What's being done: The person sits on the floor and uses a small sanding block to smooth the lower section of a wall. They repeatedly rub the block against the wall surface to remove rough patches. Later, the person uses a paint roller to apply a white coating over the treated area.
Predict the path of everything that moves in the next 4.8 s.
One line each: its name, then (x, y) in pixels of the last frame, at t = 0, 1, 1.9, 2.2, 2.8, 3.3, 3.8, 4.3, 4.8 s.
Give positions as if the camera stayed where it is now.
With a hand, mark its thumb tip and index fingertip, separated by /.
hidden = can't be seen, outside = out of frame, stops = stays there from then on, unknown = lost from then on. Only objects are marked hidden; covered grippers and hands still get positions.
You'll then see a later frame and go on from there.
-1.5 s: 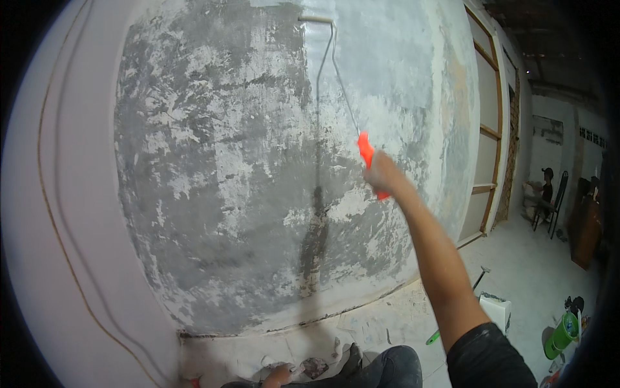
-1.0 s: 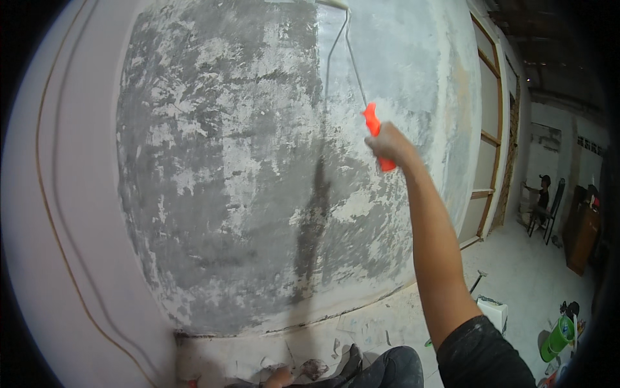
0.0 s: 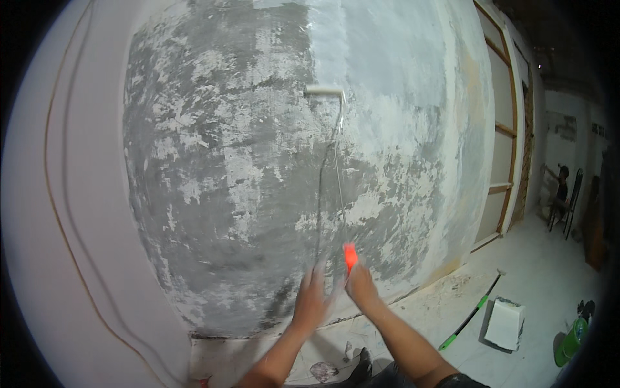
long paint roller with orange handle: (339, 184) (317, 94) (314, 78) (308, 139) (314, 159) (314, 164) (312, 163) (311, 201) (317, 213)
left hand: (342, 283)/(330, 261) (332, 136)/(328, 134) (325, 115)/(322, 114) (319, 182)/(319, 174) (336, 217)/(333, 208) (335, 217)/(336, 205) (329, 218)/(329, 205) (326, 264)/(327, 256) (329, 272)/(331, 262)
right hand: (347, 267)/(353, 261) (333, 158)/(331, 178) (325, 140)/(324, 160) (312, 208)/(312, 229) (329, 240)/(333, 262) (331, 236)/(333, 256) (325, 243)/(325, 261) (324, 286)/(327, 296) (333, 292)/(326, 308)

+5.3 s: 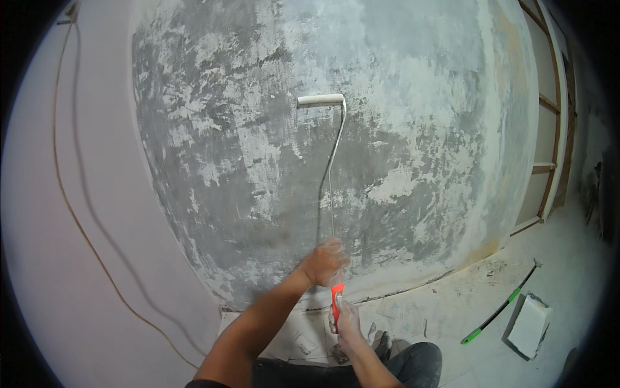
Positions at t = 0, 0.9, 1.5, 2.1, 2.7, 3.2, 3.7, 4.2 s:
long paint roller with orange handle: (331, 206) (373, 205) (379, 190) (372, 192) (373, 124) (363, 215) (357, 80) (372, 160)
left hand: (339, 265)/(344, 253) (387, 251)/(384, 246) (397, 240)/(396, 234) (388, 241)/(387, 234) (382, 168)/(377, 161) (372, 261)/(374, 255) (371, 122)/(372, 107) (387, 218)/(396, 200)
right hand: (339, 287)/(332, 303) (386, 275)/(380, 296) (400, 260)/(395, 286) (390, 259)/(383, 282) (390, 194)/(380, 223) (370, 286)/(362, 298) (369, 162)/(364, 171) (382, 254)/(378, 265)

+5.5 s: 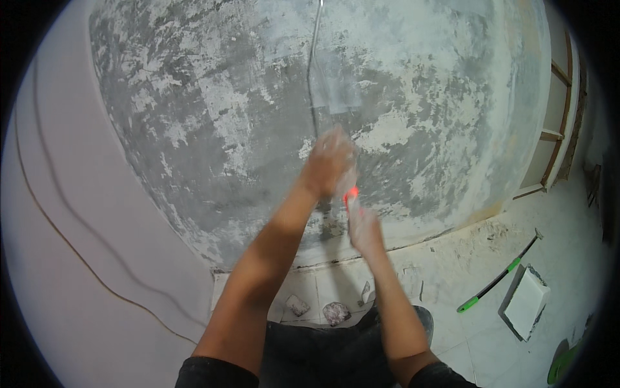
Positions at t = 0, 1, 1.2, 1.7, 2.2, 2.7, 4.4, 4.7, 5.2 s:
long paint roller with orange handle: (318, 102) (327, 220) (312, 132) (323, 207) (459, 226) (496, 341) (524, 328) (522, 338) (518, 351)
left hand: (346, 184)/(352, 165) (340, 276)/(345, 265) (328, 192)/(333, 179) (335, 276)/(341, 258) (306, 298)/(300, 279) (278, 308)/(274, 305) (277, 309)/(275, 310) (279, 309)/(278, 311) (275, 307)/(273, 313)
right hand: (347, 211)/(348, 227) (338, 295)/(340, 295) (325, 228)/(327, 239) (329, 287)/(332, 298) (419, 367)/(430, 350) outside (520, 362)/(528, 360) (512, 372)/(521, 369) (511, 383)/(519, 377)

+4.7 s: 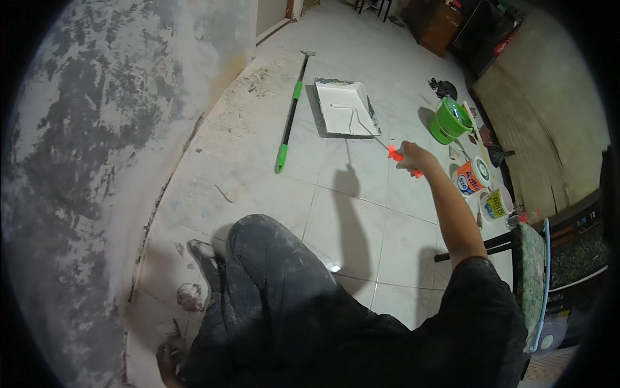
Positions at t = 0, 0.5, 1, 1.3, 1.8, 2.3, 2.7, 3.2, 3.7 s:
long paint roller with orange handle: (374, 137) (383, 150) (372, 154) (371, 149) (375, 158) (366, 149) (364, 144) (358, 156) (360, 151)
right hand: (399, 169)/(406, 159) (412, 178)/(413, 167) (396, 191)/(401, 183) (395, 187)/(401, 177) (402, 192)/(405, 175) (393, 186)/(397, 173) (389, 188)/(396, 170) (380, 184)/(383, 169) (386, 196)/(389, 178)

